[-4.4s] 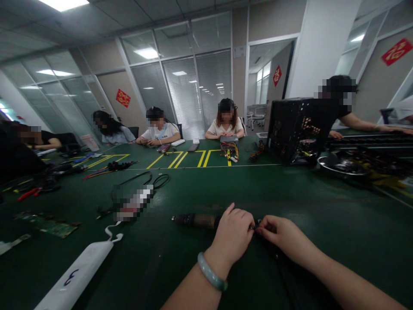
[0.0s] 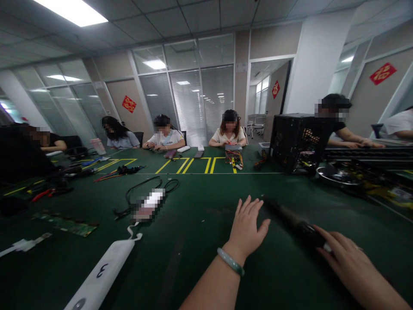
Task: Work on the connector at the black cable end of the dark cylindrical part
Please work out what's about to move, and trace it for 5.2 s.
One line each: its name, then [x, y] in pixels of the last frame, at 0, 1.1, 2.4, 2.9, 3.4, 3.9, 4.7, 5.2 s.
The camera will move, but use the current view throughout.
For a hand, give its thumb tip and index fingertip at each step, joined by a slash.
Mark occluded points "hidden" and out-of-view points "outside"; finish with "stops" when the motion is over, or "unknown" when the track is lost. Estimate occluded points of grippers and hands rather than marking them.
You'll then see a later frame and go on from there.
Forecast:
dark cylindrical tool with black cable: [297, 226] [232, 218] [228, 219] [227, 220] [227, 220] [229, 219] [228, 220] [224, 222]
left hand: [269, 219]/[266, 202] [263, 228]/[266, 214] [262, 227]/[261, 220] [262, 229]/[260, 222] [260, 225]/[261, 221] [261, 225]/[263, 222] [262, 227]/[263, 224] [259, 229]/[258, 227]
right hand: [322, 247]/[316, 227] [276, 235]/[276, 236] [267, 225]/[270, 231] [268, 227]/[268, 230] [268, 225]/[268, 229] [271, 226]/[270, 230] [270, 227]/[267, 230] [264, 227]/[263, 231]

